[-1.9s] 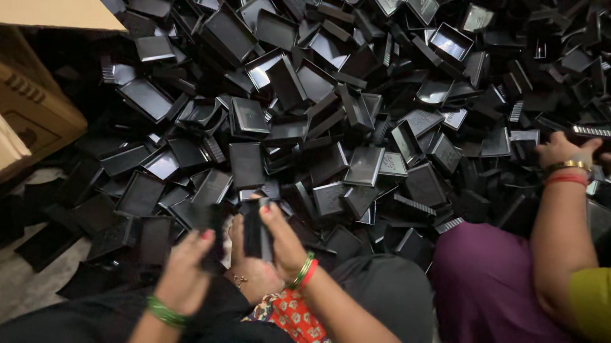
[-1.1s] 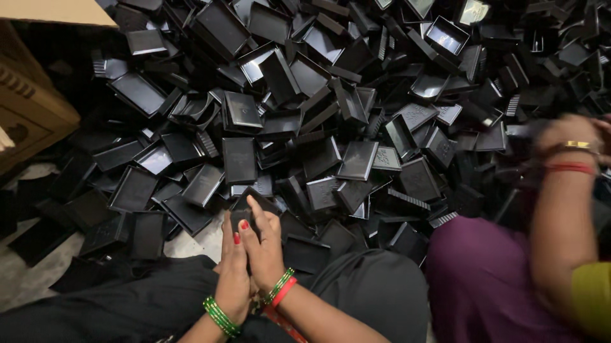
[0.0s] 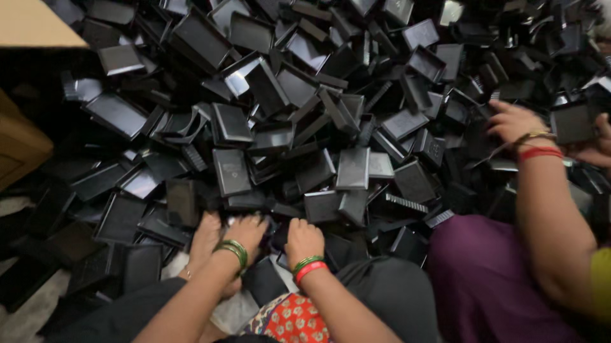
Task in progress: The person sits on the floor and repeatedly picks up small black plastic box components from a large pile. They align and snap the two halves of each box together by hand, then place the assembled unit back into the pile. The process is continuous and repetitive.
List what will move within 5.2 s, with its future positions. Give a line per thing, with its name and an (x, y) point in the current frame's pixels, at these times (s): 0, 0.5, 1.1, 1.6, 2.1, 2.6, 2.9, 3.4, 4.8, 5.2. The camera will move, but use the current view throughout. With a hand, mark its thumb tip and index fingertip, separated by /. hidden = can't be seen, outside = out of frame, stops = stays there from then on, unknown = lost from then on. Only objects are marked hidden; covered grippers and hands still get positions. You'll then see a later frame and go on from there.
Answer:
black plastic box half: hidden (234, 199) (218, 224) (211, 246) (186, 249) (225, 248) (222, 252) (219, 236) hidden hidden
black plastic box half: hidden hidden (254, 230) (250, 239) (247, 250) hidden hidden hidden hidden hidden
black plastic box half: hidden hidden hidden hidden (279, 216) (243, 240) (237, 240) (231, 238) (260, 290) (260, 290)
embossed black plastic box lid: (232, 171) (232, 171) (232, 171) (232, 171) (232, 171) (232, 171) (232, 171) (232, 171) (228, 191) (216, 206)
black plastic box half: hidden hidden hidden hidden hidden hidden hidden hidden (286, 216) (300, 227)
left hand: (265, 241)/(269, 212) (259, 209)/(259, 205) (240, 229)/(242, 229) (215, 230)/(198, 218) (161, 227)/(172, 237) (220, 236)/(238, 229) (204, 234)/(219, 222) (218, 241)/(235, 236) (236, 219)/(238, 182) (256, 223)/(267, 207)
right hand: (286, 242)/(295, 222) (297, 206)/(303, 198) (251, 236)/(261, 215) (247, 204)/(251, 195) (270, 229)/(265, 222) (235, 233)/(247, 211) (225, 246)/(237, 206) (234, 242)/(236, 216) (297, 226)/(302, 209) (295, 216)/(306, 199)

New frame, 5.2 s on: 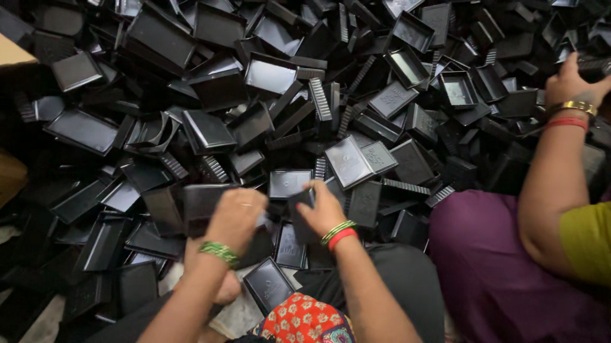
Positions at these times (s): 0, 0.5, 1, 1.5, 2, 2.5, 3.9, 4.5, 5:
embossed black plastic box lid: (207, 205) (207, 211) (207, 211) (207, 211) (207, 211) (207, 211) (223, 236) (242, 236) (243, 230)
black plastic box half: (256, 246) (253, 221) (230, 253) (244, 252) (243, 252) (258, 270) (272, 292) stops
black plastic box half: (304, 215) (297, 188) (253, 255) (254, 242) (251, 247) (261, 266) hidden hidden hidden
black plastic box half: hidden hidden hidden hidden hidden hidden (237, 215) (249, 222) (248, 222)
left hand: (256, 217)/(265, 199) (264, 219)/(245, 208) (223, 220)/(212, 214) (233, 227)/(237, 212) (220, 231)/(233, 214) (248, 264)/(248, 278) (227, 234)/(222, 211) (236, 238)/(232, 210) (240, 237)/(237, 211)
right hand: (297, 204)/(305, 185) (294, 183)/(293, 173) (246, 244)/(223, 227) (247, 223)/(237, 201) (233, 232)/(227, 203) (250, 235)/(264, 232) (230, 253)/(232, 202) (241, 221)/(244, 188) (235, 220)/(240, 190)

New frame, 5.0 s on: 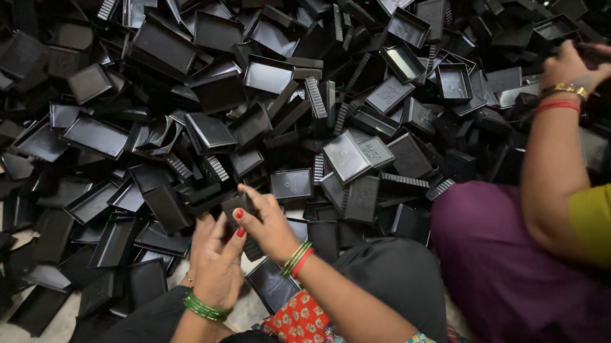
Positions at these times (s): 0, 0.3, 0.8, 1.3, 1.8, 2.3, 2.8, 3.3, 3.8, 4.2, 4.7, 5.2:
embossed black plastic box lid: (241, 221) (255, 222) (272, 288) (271, 289) (271, 289) (271, 289) (271, 289) (271, 289) (271, 289) (271, 289) hidden hidden
black plastic box half: (248, 215) (257, 224) (274, 290) hidden hidden hidden hidden hidden hidden hidden hidden hidden
black plastic box half: hidden hidden (234, 220) (235, 218) (235, 216) (236, 213) (230, 230) (241, 224) (237, 215) (250, 250) (273, 282) (273, 282)
black plastic box half: (291, 184) (291, 184) (291, 184) (286, 185) (276, 209) (288, 187) (259, 218) (254, 217) (247, 213) (257, 248) hidden hidden
black plastic box half: hidden hidden (263, 226) (263, 226) (263, 226) (263, 226) (263, 226) (263, 226) (263, 226) (263, 226) (263, 226) (239, 218)
left hand: (240, 230)/(238, 206) (249, 235)/(244, 229) (255, 286)/(243, 300) (235, 217)/(229, 187) (236, 217)/(235, 188) (256, 234)/(258, 226) (197, 198)/(212, 201) (240, 216)/(239, 202) (239, 223)/(241, 207) (251, 250)/(247, 264) (245, 233)/(228, 229) (247, 242)/(225, 207)
right hand: (235, 213)/(240, 185) (257, 191)/(267, 202) (262, 259)/(283, 251) (274, 207)/(275, 169) (264, 232)/(278, 194) (272, 172)/(277, 161) (251, 202)/(231, 192) (251, 194)/(239, 184) (244, 203)/(242, 179) (254, 211)/(262, 207) (288, 229)/(292, 216) (288, 209)/(287, 209)

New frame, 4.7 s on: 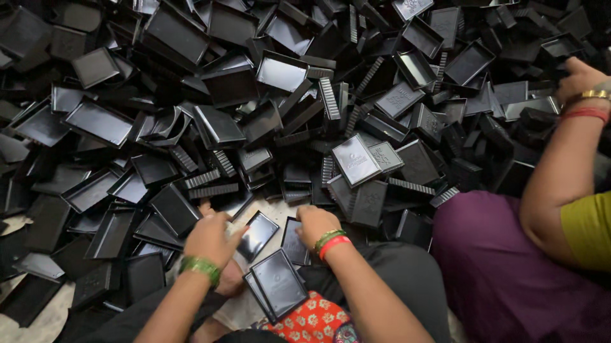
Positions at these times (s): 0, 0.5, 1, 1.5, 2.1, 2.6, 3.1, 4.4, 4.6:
black plastic box half: (256, 235) (246, 215) (227, 228) (235, 226) (232, 235) (213, 230) (230, 233) (274, 285) (274, 285)
black plastic box half: (296, 241) (292, 230) (257, 208) (237, 197) (245, 206) (224, 227) (234, 233) hidden hidden
embossed black plastic box lid: (355, 159) (355, 159) (355, 159) (355, 159) (355, 159) (355, 159) (355, 159) (352, 151) (306, 177)
black plastic box half: hidden hidden hidden hidden hidden hidden (173, 208) (157, 206) (189, 216)
left hand: (247, 229)/(230, 225) (249, 239)/(229, 203) (225, 239)/(205, 199) (221, 215)/(225, 206) (233, 218)/(229, 196) (192, 212)/(212, 194) (232, 216)/(224, 222) (178, 189)/(161, 194) (168, 199)/(196, 197)
right hand: (291, 228)/(295, 215) (292, 208)/(290, 208) (270, 197)/(271, 175) (259, 215)/(261, 198) (253, 220)/(253, 187) (221, 247)/(228, 203) (249, 239)/(243, 221) (342, 160)/(364, 144) (309, 176)/(304, 162)

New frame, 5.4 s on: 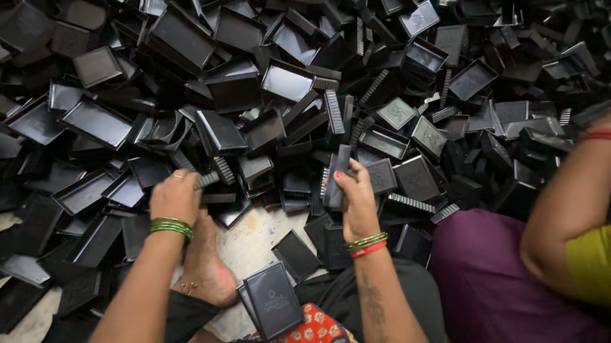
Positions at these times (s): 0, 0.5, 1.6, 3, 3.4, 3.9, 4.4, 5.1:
embossed black plastic box lid: (337, 177) (252, 210) (265, 207) hidden hidden hidden hidden hidden
ribbed black plastic box half: (206, 180) (242, 216) (241, 230) hidden hidden hidden hidden hidden
stack of black plastic boxes: hidden hidden hidden (282, 288) (289, 284) (291, 268) outside hidden
left hand: (207, 187)/(202, 169) (222, 197)/(232, 188) (211, 196)/(233, 204) (266, 280)/(252, 278) (275, 270)/(275, 258) (280, 250)/(267, 241) outside outside
right hand: (340, 175)/(343, 158) (256, 210)/(252, 183) (260, 219)/(268, 180) (286, 274)/(281, 252) (289, 252)/(268, 270) (292, 238)/(271, 249) outside outside

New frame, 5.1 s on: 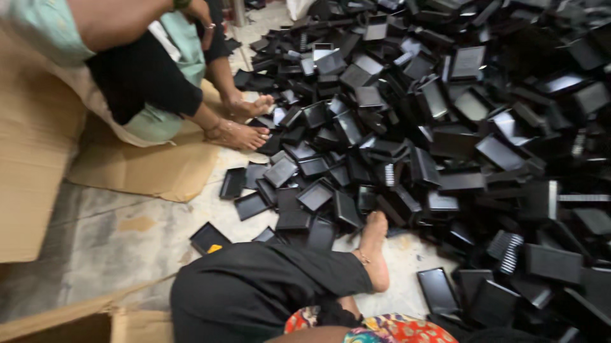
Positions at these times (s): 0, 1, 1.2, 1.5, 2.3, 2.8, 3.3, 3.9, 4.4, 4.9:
black plastic box half: (438, 291) (438, 289) (435, 279) (430, 263) (399, 262) (377, 262) (371, 257) (382, 285) (423, 295) hidden
black plastic box half: hidden hidden hidden hidden (302, 221) (355, 261) (361, 255) (379, 286) (421, 296) hidden
left hand: (117, 267)/(111, 212) (339, 284)/(299, 259) (338, 321)/(306, 287) (339, 309)/(307, 281) (320, 243)/(294, 220) (356, 251)/(361, 251) (363, 262)/(361, 248) (372, 288)/(372, 285) (360, 236)/(339, 212) (349, 239)/(330, 208)
right hand: outside/(126, 339) (412, 296)/(439, 269) (415, 298)/(435, 269) (418, 274)/(434, 259) (370, 257)/(379, 230) (373, 279)/(382, 239) (366, 279)/(379, 235) (391, 262)/(390, 261) (421, 264)/(433, 276) (384, 214)/(394, 190)

